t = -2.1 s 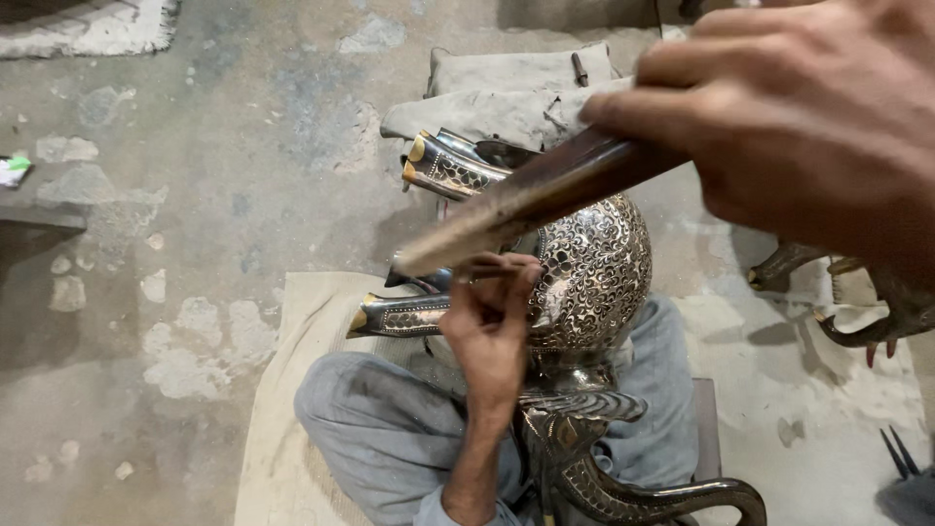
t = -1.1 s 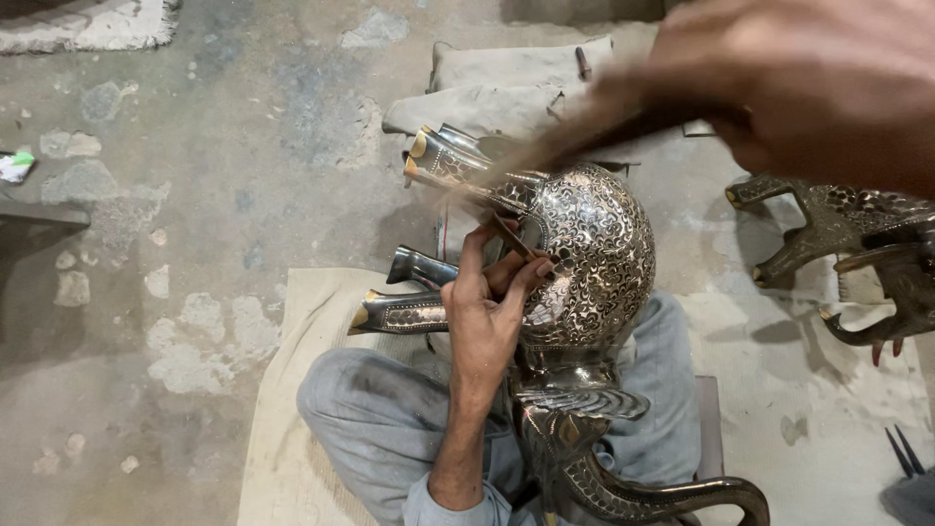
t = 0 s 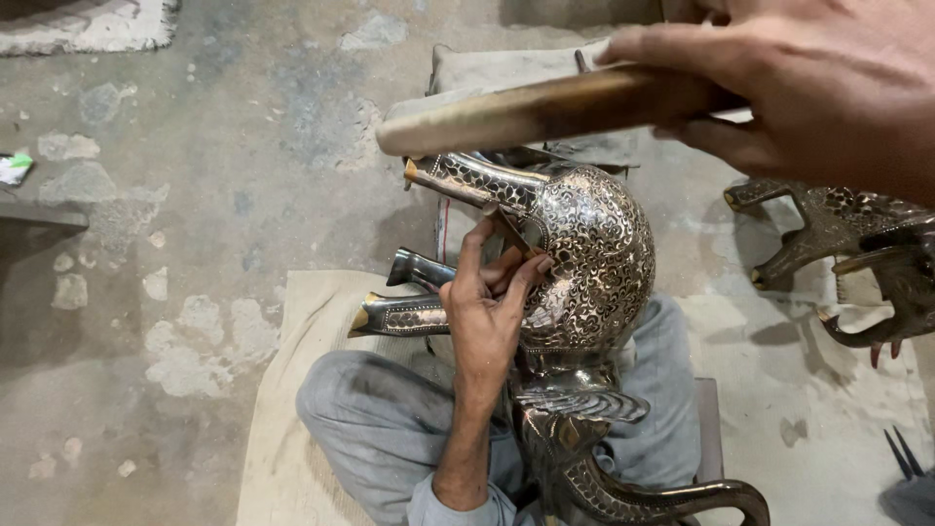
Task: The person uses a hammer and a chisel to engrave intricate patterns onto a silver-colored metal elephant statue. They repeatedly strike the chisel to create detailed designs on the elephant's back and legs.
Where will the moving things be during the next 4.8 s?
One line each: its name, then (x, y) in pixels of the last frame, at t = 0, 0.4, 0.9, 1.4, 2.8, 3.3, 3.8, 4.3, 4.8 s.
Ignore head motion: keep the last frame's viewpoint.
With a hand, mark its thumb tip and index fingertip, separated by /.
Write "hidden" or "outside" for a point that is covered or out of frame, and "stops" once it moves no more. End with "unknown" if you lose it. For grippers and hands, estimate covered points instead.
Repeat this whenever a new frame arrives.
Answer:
wooden mallet stick: (567, 108) (526, 62) (592, 116) (606, 118) (581, 73) (575, 68) (569, 79) (575, 109) (630, 130)
small metal chisel: (513, 234) (508, 234) (510, 232) (513, 230) (517, 226) (517, 225) (519, 226) (522, 227) (542, 216)
left hand: (536, 260)/(502, 213) (531, 259)/(502, 219) (531, 254)/(504, 212) (533, 257)/(499, 210) (540, 254)/(508, 207) (541, 253)/(507, 208) (540, 257)/(508, 209) (538, 257)/(511, 209) (546, 252)/(537, 194)
right hand: (666, 124)/(611, 47) (706, 103)/(638, 12) (721, 102)/(636, 62) (741, 107)/(655, 57) (725, 114)/(662, 40) (723, 107)/(665, 42) (711, 132)/(657, 57) (696, 141)/(653, 101) (734, 171)/(689, 96)

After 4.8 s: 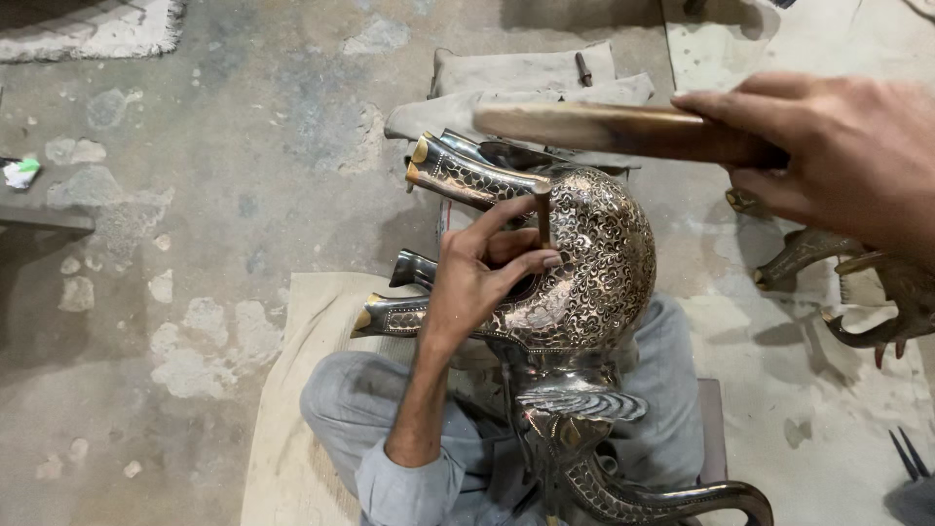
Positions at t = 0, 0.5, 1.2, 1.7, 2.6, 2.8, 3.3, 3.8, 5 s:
wooden mallet stick: (631, 131) (679, 95) (621, 154) (649, 133) (693, 59) (688, 129) (703, 116) (710, 69) (711, 82)
right hand: (735, 172)/(689, 96) (767, 168)/(738, 88) (761, 172)/(707, 121) (773, 169)/(723, 92) (773, 108)/(741, 31) (807, 135)/(746, 71) (795, 168)/(780, 138) (797, 146)/(762, 70) (800, 135)/(779, 70)

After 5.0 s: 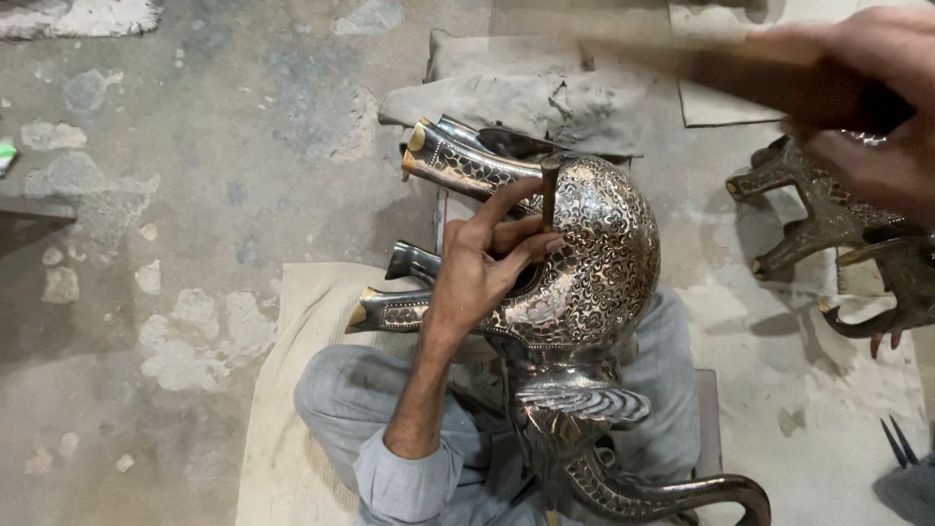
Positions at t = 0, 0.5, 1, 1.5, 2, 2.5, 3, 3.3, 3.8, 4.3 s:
wooden mallet stick: (716, 67) (706, 80) (698, 86) (702, 125) (685, 189) (718, 78) (696, 115) (664, 155) (663, 161) (662, 163)
small metal chisel: (549, 199) (549, 198) (551, 199) (546, 182) (566, 208) (560, 205) (563, 205) (565, 208) stops
left hand: (550, 237)/(542, 181) (550, 237)/(543, 180) (550, 238)/(545, 186) (548, 220)/(544, 165) (560, 243)/(564, 189) (555, 241)/(556, 184) (557, 243)/(557, 187) (557, 236)/(563, 190) stops
right hand: (805, 123)/(786, 56) (791, 123)/(764, 46) (777, 140)/(739, 67) (771, 198)/(779, 119) (788, 242)/(753, 177) (806, 181)/(793, 78) (788, 189)/(755, 94) (787, 195)/(732, 112) (787, 201)/(734, 120) (781, 209)/(741, 131)

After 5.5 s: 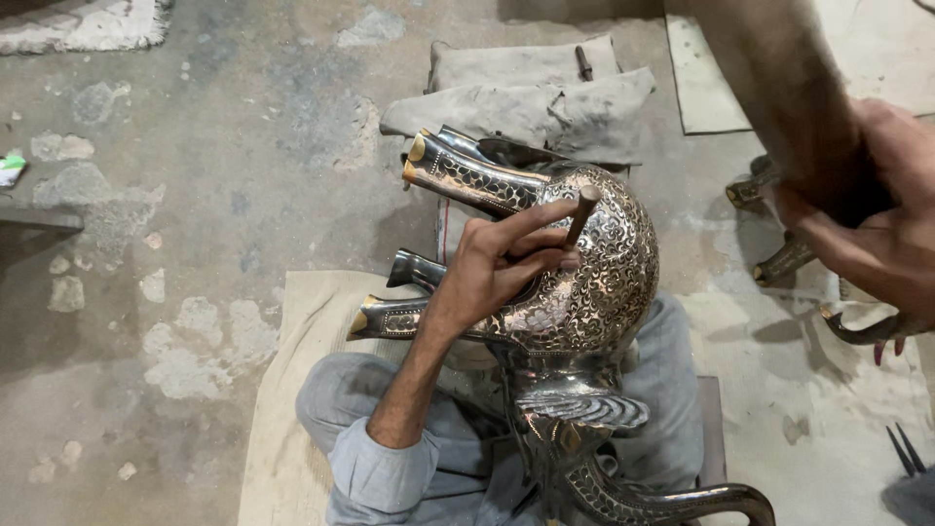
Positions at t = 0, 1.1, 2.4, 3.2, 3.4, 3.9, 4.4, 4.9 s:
wooden mallet stick: (789, 95) (667, 186) (819, 72) (695, 148) (679, 172) (711, 125) (823, 69) (812, 77)
small metal chisel: (579, 222) (571, 211) (576, 198) (571, 189) (569, 192) (565, 196) (570, 194) (572, 189)
left hand: (563, 257)/(573, 202) (563, 251)/(564, 192) (567, 240)/(570, 175) (567, 228)/(564, 165) (565, 235)/(561, 170) (563, 239)/(559, 176) (566, 236)/(563, 176) (569, 231)/(569, 170)
right hand: (782, 195)/(789, 123) (772, 212)/(729, 149) (799, 150)/(821, 66) (815, 175)/(772, 108) (805, 187)/(748, 128) (855, 141)/(784, 71) (818, 146)/(832, 64) (817, 160)/(825, 68)

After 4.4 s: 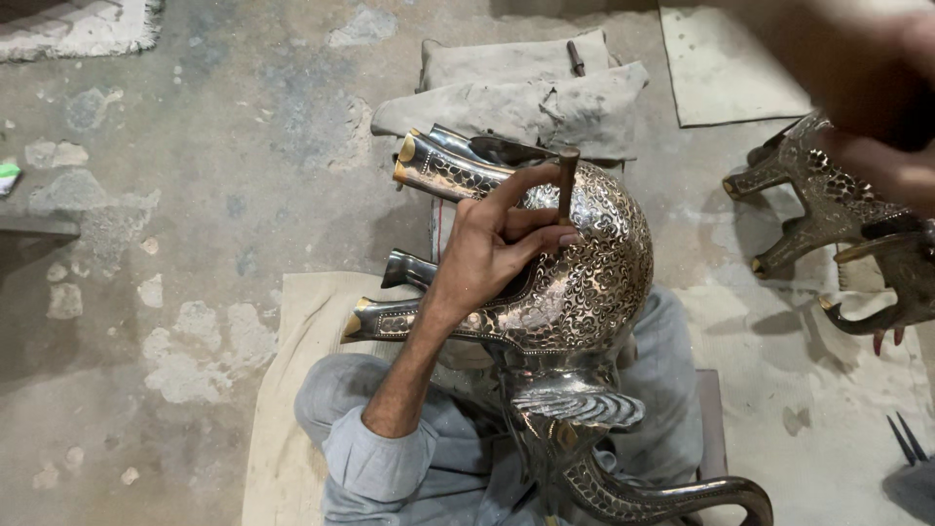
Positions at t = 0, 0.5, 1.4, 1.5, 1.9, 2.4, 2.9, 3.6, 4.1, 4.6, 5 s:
wooden mallet stick: (818, 58) (806, 67) (712, 123) (810, 82) (711, 122) (712, 122) (719, 149) (737, 251) (712, 268) (857, 185) (810, 232)
small metal chisel: (565, 190) (567, 185) (575, 183) (576, 183) (577, 184) (577, 187) (559, 180) (594, 240) stops
left hand: (562, 232)/(558, 172) (565, 228)/(564, 166) (571, 229)/(569, 164) (570, 234)/(567, 167) (571, 232)/(568, 167) (567, 233)/(568, 170) (547, 215)/(558, 163) (563, 261)/(606, 226) stops
right hand: (815, 137)/(827, 54) (813, 150)/(820, 57) (822, 158)/(779, 92) (800, 159)/(810, 81) (823, 161)/(780, 91) (819, 165)/(777, 92) (840, 189)/(798, 110) (769, 311)/(789, 247) (770, 333)/(760, 256) (818, 295)/(843, 212) (813, 304)/(857, 204)

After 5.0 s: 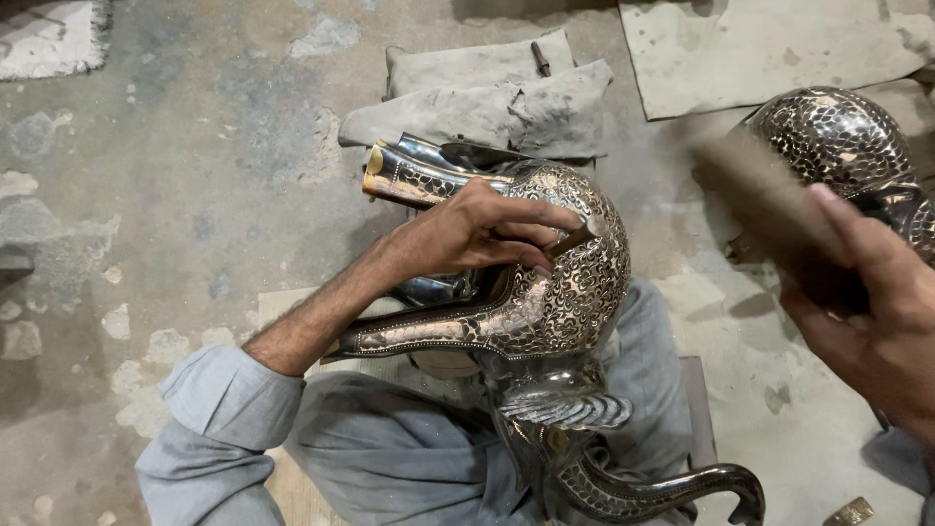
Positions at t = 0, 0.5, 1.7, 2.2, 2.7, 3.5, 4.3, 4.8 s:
wooden mallet stick: (777, 216) (777, 239) (702, 270) (710, 275) (749, 278) (711, 270) (865, 391) (721, 281)
small metal chisel: (573, 240) (575, 246) (576, 258) (579, 262) (586, 265) (582, 259) (597, 282) (606, 269)
left hand: (543, 267)/(578, 227) (545, 269)/(583, 232) (547, 273)/(589, 248) (548, 273)/(590, 255) (546, 274)/(589, 255) (552, 271)/(595, 252) (547, 268)/(599, 266) (569, 277)/(615, 261)
right hand: (785, 285)/(818, 187) (782, 300)/(805, 215) (789, 323)/(796, 254) (794, 335)/(791, 264) (795, 323)/(830, 257) (774, 329)/(779, 250) (777, 337)/(785, 285) (754, 333)/(768, 276)

